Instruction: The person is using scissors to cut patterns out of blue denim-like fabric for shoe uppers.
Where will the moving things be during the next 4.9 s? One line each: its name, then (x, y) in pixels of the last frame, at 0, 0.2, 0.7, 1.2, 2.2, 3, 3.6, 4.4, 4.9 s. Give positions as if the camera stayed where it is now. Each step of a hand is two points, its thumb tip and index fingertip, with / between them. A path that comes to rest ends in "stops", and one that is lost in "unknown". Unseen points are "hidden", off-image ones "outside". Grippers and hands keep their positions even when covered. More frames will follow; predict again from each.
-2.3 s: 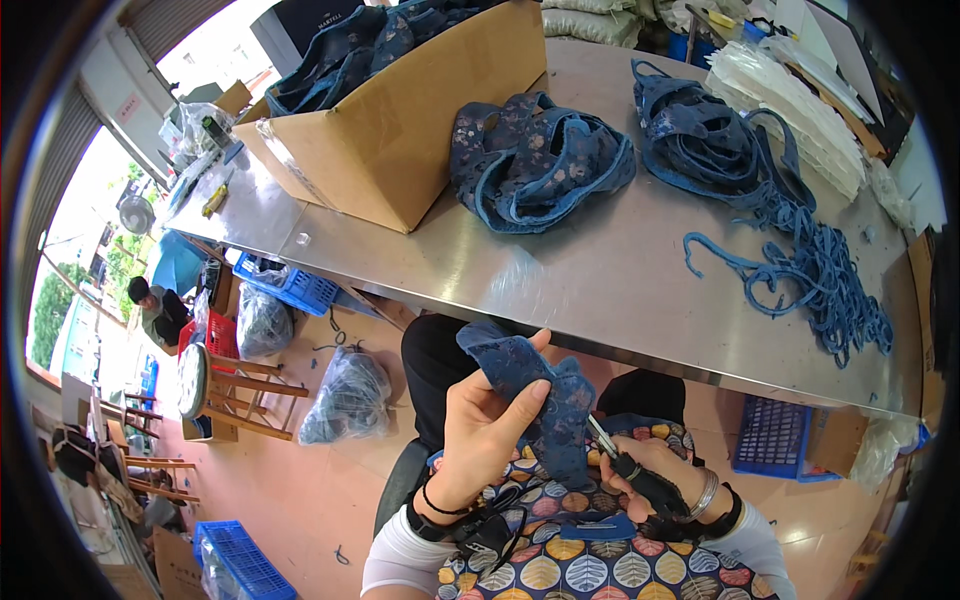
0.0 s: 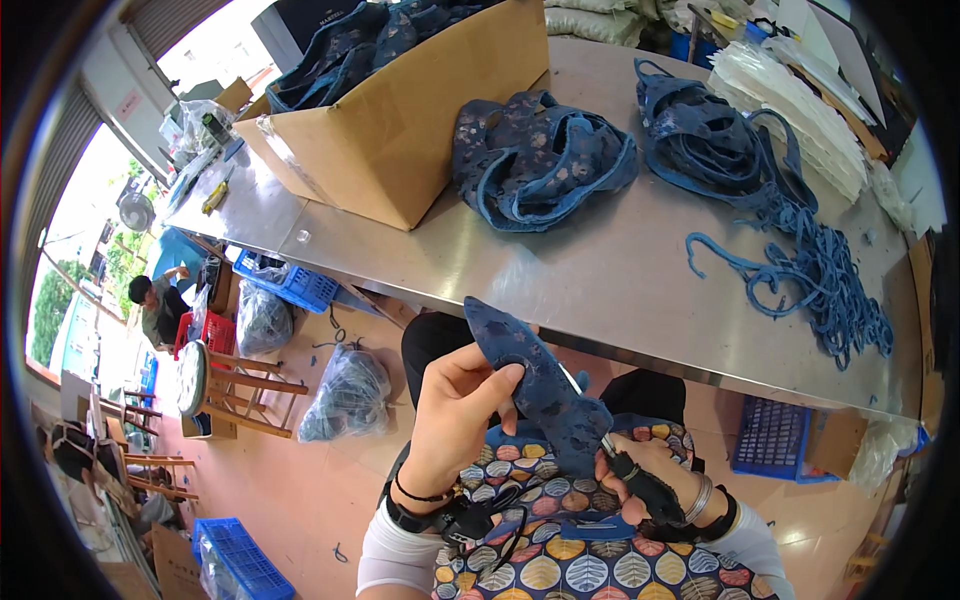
blue patterned fabric shoe upper: (542, 387) (535, 375) (528, 365) (530, 379) (528, 374) (539, 380) (536, 380) stops
left hand: (516, 369)/(529, 342) (524, 372)/(523, 323) (540, 382)/(524, 324) (541, 387)/(527, 328) (554, 390)/(529, 333) (555, 394)/(534, 334) (559, 399)/(530, 330) (555, 404)/(536, 339) (558, 407)/(517, 319)
right hand: (613, 449)/(585, 460) (601, 501)/(600, 472) (608, 472)/(584, 459) (616, 487)/(593, 479) (599, 516)/(606, 468) (606, 477)/(599, 466) (614, 473)/(592, 474) (613, 495)/(594, 472) (604, 503)/(591, 473)

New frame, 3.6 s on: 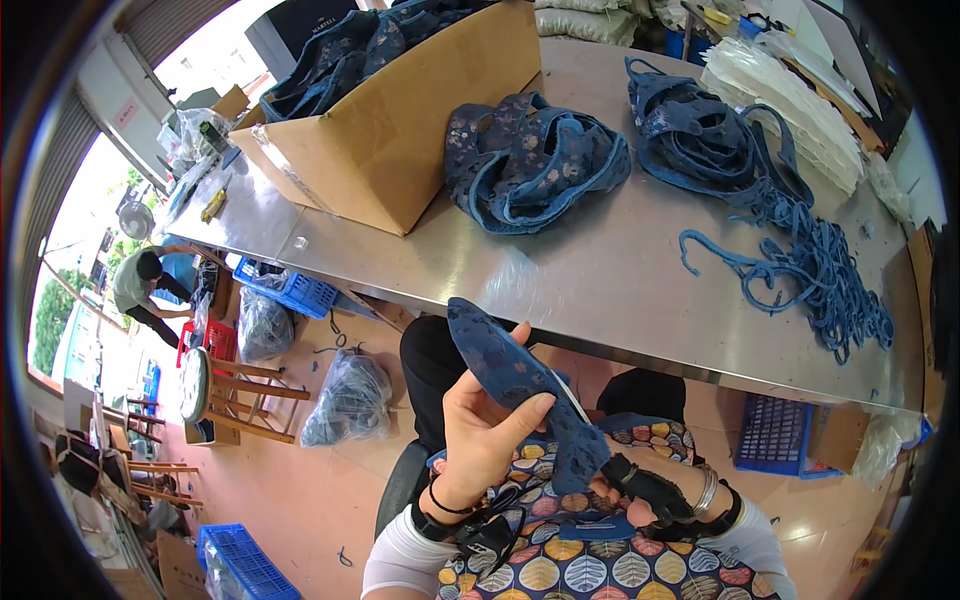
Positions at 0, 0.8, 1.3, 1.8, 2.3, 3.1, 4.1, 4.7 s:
left hand: (550, 399)/(521, 332) (546, 405)/(527, 341) (550, 407)/(507, 321) (550, 401)/(505, 319) (531, 398)/(516, 336) (549, 407)/(529, 342) (510, 374)/(534, 356) (512, 399)/(515, 342)
right hand: (608, 473)/(588, 474) (609, 495)/(590, 472) (600, 503)/(588, 473) (601, 457)/(577, 462) (612, 514)/(591, 482) (601, 512)/(577, 466) (606, 457)/(583, 465) (598, 479)/(574, 469)

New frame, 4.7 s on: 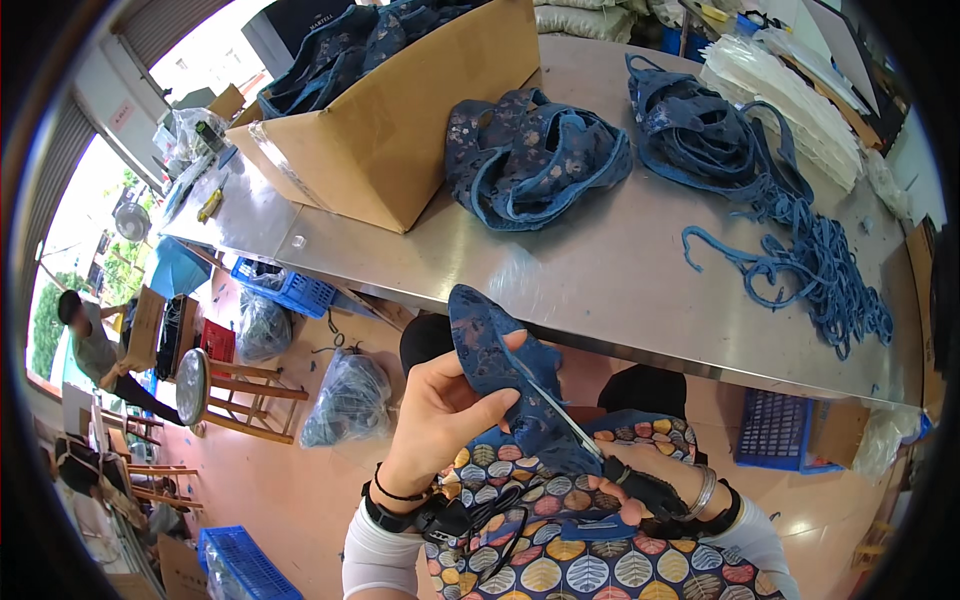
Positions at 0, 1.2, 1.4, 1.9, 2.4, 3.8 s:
blue patterned fabric shoe upper: (518, 378) (518, 388) (520, 387) (524, 396) (531, 391) (529, 420)
left hand: (519, 398)/(520, 340) (535, 419)/(542, 357) (533, 417)/(541, 361) (523, 395)/(535, 348) (532, 395)/(532, 339) (508, 394)/(520, 352)
right hand: (605, 477)/(579, 467) (626, 530)/(576, 463) (600, 525)/(578, 467) (608, 466)/(589, 467) (609, 506)/(589, 465) (614, 467)/(593, 478)

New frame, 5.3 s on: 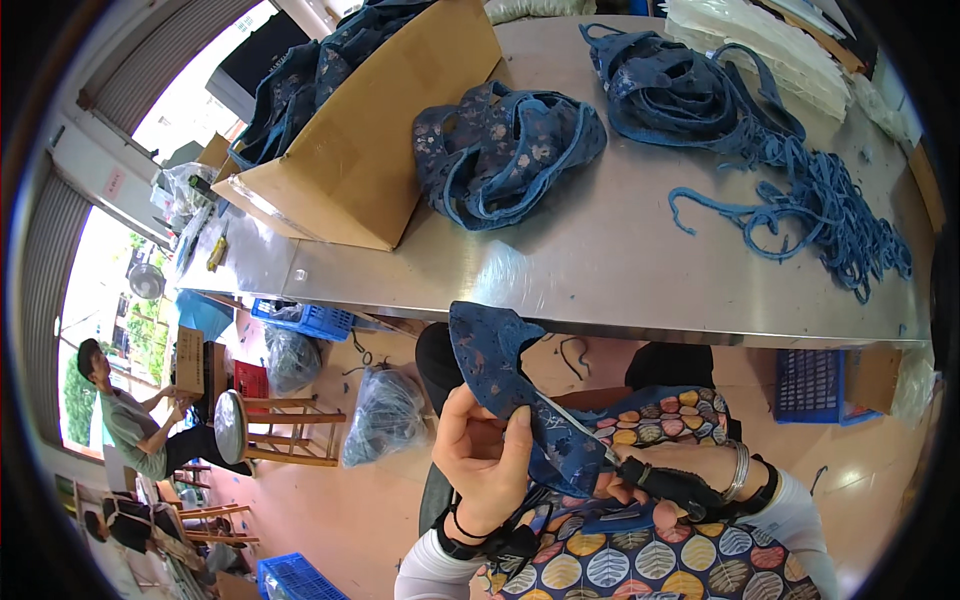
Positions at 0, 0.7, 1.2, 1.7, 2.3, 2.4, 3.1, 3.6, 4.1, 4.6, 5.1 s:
blue patterned fabric shoe upper: (518, 397) (525, 398) (539, 406) (541, 418) (543, 419) (544, 418) (551, 421) (552, 419) (531, 433) (541, 439) (552, 429)
black-handled scissors: (617, 460) (614, 458) (621, 461) (626, 462) (636, 467) (638, 466) (643, 473) (647, 477) (611, 439) (614, 441) (650, 477)
left hand: (526, 413)/(489, 375) (523, 409)/(497, 367) (527, 404)/(515, 351) (508, 385)/(524, 370) (506, 398)/(499, 354) (507, 399)/(499, 356) (527, 405)/(517, 363) (521, 397)/(520, 374) (498, 379)/(527, 375) (530, 428)/(534, 372) (530, 422)/(516, 384)
right hand: (629, 444)/(596, 490) (621, 516)/(596, 465) (622, 524)/(603, 459) (623, 498)/(615, 455) (646, 511)/(611, 468) (645, 515)/(609, 468) (636, 472)/(606, 451) (620, 522)/(611, 465) (633, 500)/(608, 468) (650, 490)/(598, 463) (633, 527)/(603, 448)

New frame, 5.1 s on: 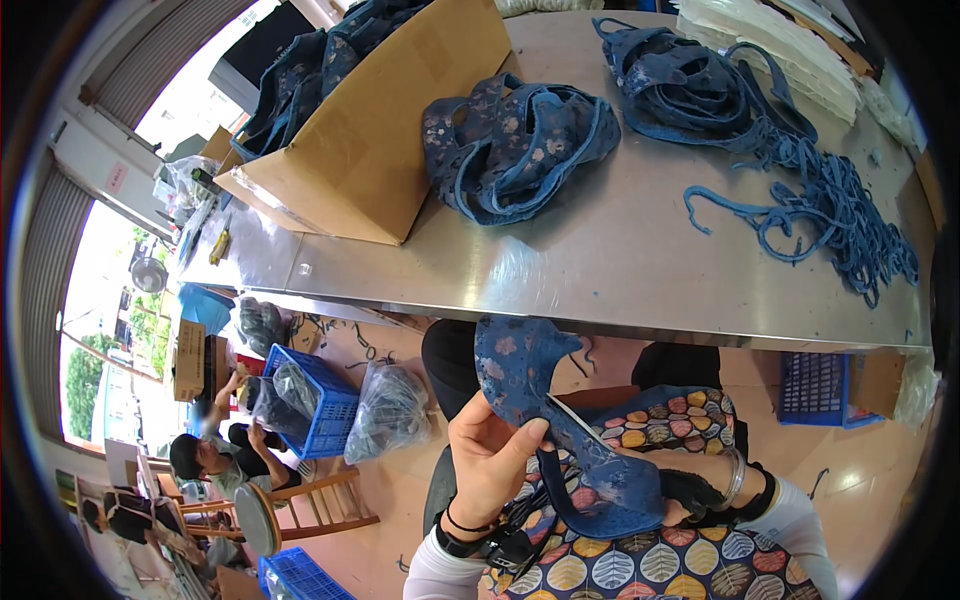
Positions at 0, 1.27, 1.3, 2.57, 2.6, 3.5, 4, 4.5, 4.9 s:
blue patterned fabric shoe upper: (566, 432) (538, 437) (539, 437) (568, 436) (568, 436) (574, 427) (578, 429) (584, 429) (592, 430)
black-handled scissors: (660, 480) (622, 453) (624, 450) (661, 481) (661, 481) (628, 454) stops
left hand: (543, 425)/(529, 385) (524, 391)/(541, 364) (523, 391)/(540, 362) (548, 419)/(533, 373) (548, 419)/(533, 372) (529, 405)/(531, 367) (539, 408)/(537, 375) (548, 413)/(541, 370) (543, 411)/(556, 384)
right hand: (642, 531)/(613, 450) (638, 495)/(616, 472) (643, 491)/(616, 470) (633, 514)/(614, 462) (634, 514)/(615, 462) (644, 524)/(613, 476) (639, 521)/(610, 477) (642, 515)/(604, 470) (638, 516)/(595, 466)

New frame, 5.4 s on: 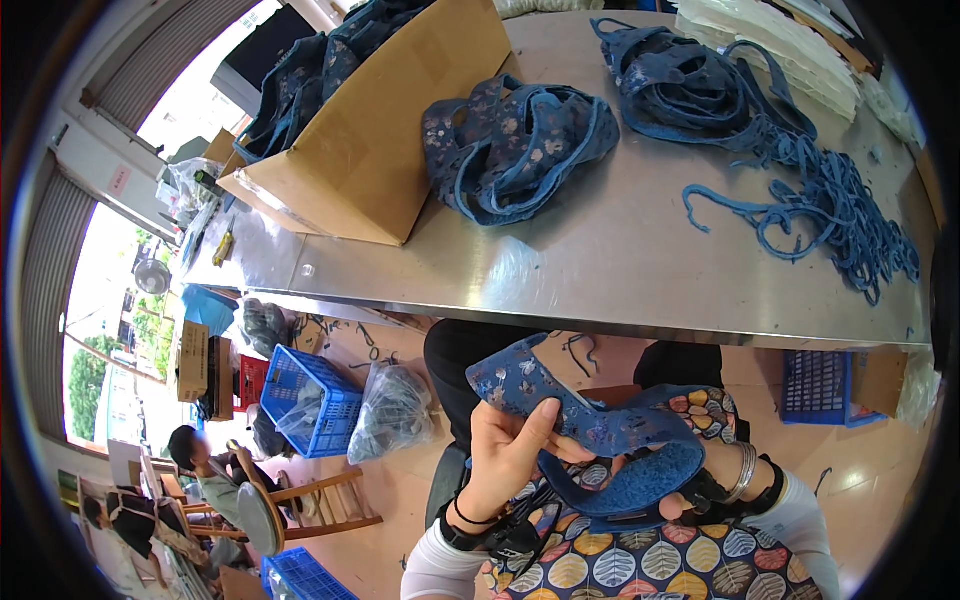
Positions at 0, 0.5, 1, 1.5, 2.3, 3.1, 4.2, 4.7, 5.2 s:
blue patterned fabric shoe upper: (588, 426) (585, 424) (591, 428) (582, 435) (571, 432) (567, 436) (572, 443) (566, 460) (563, 458)
black-handled scissors: (633, 454) (630, 452) (672, 491) (601, 421) (681, 500) (586, 424) (595, 435) (605, 448) (607, 444)
left hand: (548, 406)/(556, 383) (544, 405)/(552, 379) (541, 408)/(547, 382) (527, 396)/(525, 375) (522, 406)/(509, 385) (517, 414)/(502, 392) (518, 415)/(511, 389) (510, 410)/(532, 392) (525, 399)/(527, 378)
right hand: (663, 509)/(607, 468) (659, 517)/(580, 451) (641, 522)/(587, 455) (649, 504)/(605, 471) (642, 526)/(596, 470) (640, 474)/(610, 482) (629, 498)/(596, 471) (626, 512)/(616, 461) (635, 500)/(610, 461)

